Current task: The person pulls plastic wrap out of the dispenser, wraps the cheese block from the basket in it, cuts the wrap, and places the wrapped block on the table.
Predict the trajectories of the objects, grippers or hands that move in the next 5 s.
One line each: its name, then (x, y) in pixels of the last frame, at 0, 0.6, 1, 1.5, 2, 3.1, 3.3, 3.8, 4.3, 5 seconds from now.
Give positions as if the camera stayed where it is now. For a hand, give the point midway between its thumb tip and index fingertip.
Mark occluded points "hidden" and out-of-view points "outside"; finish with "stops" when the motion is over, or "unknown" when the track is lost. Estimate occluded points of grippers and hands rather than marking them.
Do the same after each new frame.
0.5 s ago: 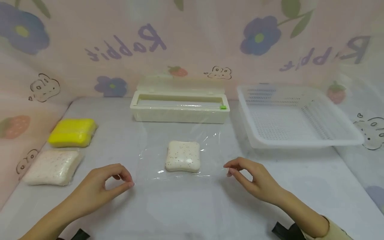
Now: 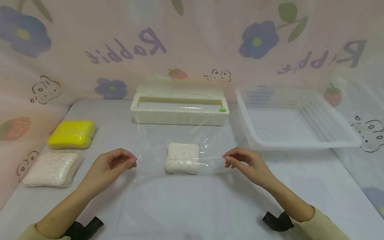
white speckled cheese block: (182, 158) (182, 158) (182, 158) (182, 158) (182, 158) (182, 158) (182, 158) (182, 158) (183, 158) (184, 149)
left hand: (136, 161) (141, 147) (143, 145) (145, 145) (146, 153) (141, 152) (150, 156) (169, 166) (173, 165) (174, 151)
right hand: (227, 160) (223, 146) (220, 148) (217, 146) (217, 153) (222, 149) (220, 149) (200, 163) (196, 164) (196, 151)

